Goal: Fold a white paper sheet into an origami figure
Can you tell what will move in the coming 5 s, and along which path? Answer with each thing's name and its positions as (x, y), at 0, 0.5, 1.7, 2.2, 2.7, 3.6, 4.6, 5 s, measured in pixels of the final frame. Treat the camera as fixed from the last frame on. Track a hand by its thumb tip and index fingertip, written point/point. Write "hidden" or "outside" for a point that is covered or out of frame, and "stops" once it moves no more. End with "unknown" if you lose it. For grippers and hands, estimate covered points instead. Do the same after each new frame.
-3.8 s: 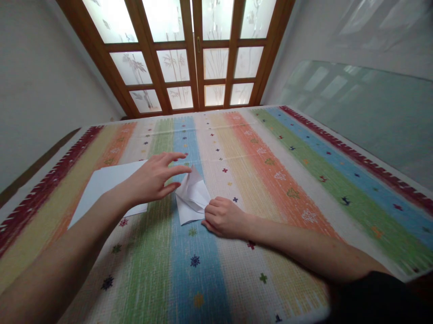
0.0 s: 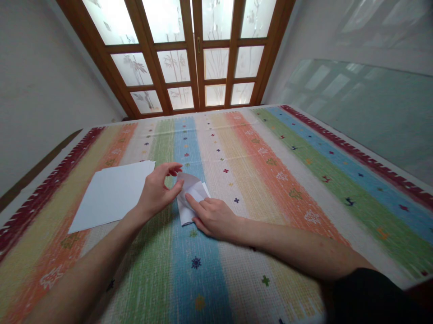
left hand: (181, 178)/(181, 168) (176, 185)/(178, 187) (180, 179)/(179, 174) (186, 179)/(182, 180) (186, 179)/(183, 180) (180, 184)/(186, 179) (179, 182)/(175, 171) (184, 181)/(179, 183)

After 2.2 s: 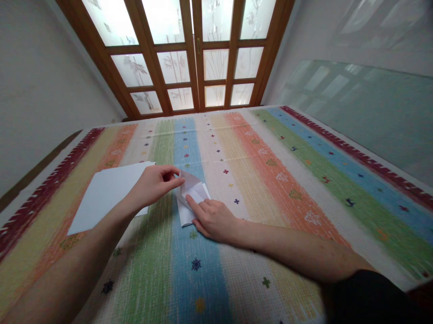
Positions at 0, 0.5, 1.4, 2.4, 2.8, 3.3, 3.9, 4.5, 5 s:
left hand: (186, 180)/(182, 181) (186, 180)/(183, 181) (180, 185)/(186, 180) (179, 183)/(175, 172) (184, 182)/(179, 184) (182, 182)/(178, 181) (175, 187)/(181, 190) (172, 182)/(169, 186) (175, 181)/(174, 175)

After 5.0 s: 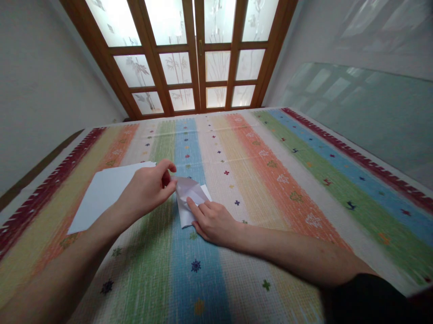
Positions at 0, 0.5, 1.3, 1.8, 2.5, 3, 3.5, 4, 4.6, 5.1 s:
left hand: (176, 181)/(175, 176) (178, 179)/(176, 181) (177, 177)/(176, 184) (174, 176)/(175, 182) (177, 185)/(176, 184) (179, 190)/(178, 180) (178, 199)/(181, 189) (174, 191)/(175, 193) (173, 188)/(170, 190) (178, 185)/(174, 175)

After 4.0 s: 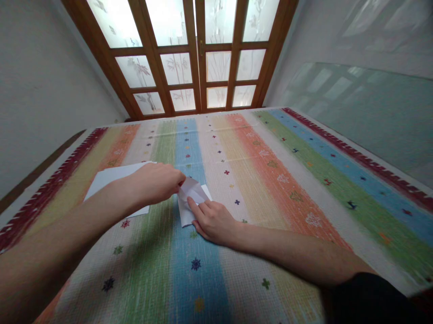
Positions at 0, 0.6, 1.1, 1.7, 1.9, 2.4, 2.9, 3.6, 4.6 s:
left hand: (174, 190)/(175, 192) (173, 187)/(171, 190) (178, 184)/(174, 174) (179, 187)/(175, 190) (180, 187)/(174, 188) (177, 183)/(177, 186) (177, 184)/(178, 186) (176, 192)/(183, 189) (182, 200)/(172, 212)
right hand: (192, 221)/(187, 199) (192, 221)/(188, 200) (192, 222)/(188, 200) (192, 223)/(187, 202) (192, 223)/(188, 201) (192, 223)/(187, 201) (191, 223)/(187, 201) (192, 223)/(184, 204) (192, 225)/(189, 209)

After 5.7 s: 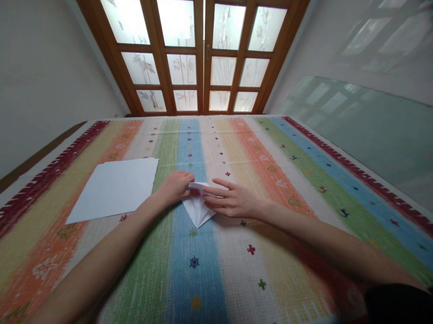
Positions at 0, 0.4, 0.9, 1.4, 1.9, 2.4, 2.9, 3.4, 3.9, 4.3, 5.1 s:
left hand: (196, 190)/(191, 186) (187, 207)/(191, 202) (185, 217)/(195, 210) (181, 222)/(192, 216) (183, 231)/(193, 220) (189, 237)/(195, 221) (190, 230)/(199, 219) (191, 234)/(200, 220) stops
right hand: (215, 204)/(208, 204) (210, 212)/(208, 211) (206, 204)/(207, 209) (201, 203)/(202, 207) (198, 203)/(200, 207) (218, 197)/(213, 181) (208, 193)/(204, 191) (198, 184)/(201, 185) (211, 193)/(224, 163) (203, 189)/(199, 168) (196, 191)/(193, 177)

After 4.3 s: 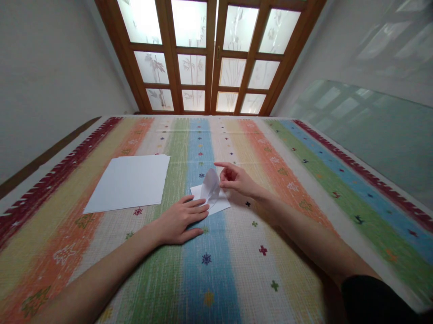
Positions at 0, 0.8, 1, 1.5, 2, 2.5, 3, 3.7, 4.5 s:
partly folded white origami paper: (211, 193) (211, 194) (211, 194) (211, 193) (211, 194) (211, 195) (211, 194) (214, 196) (220, 200)
left hand: (203, 233)/(211, 217) (203, 232)/(212, 217) (203, 232)/(212, 217) (203, 233)/(211, 217) (203, 232)/(211, 217) (203, 232)/(211, 217) (203, 232)/(211, 217) (210, 170)/(211, 174) (206, 168)/(206, 169)
right hand: (217, 187)/(212, 166) (208, 189)/(205, 175) (208, 189)/(204, 175) (214, 189)/(209, 159) (219, 178)/(217, 177) (208, 175)/(210, 176) (204, 179)/(206, 175) (206, 181)/(210, 173) (211, 173)/(211, 170)

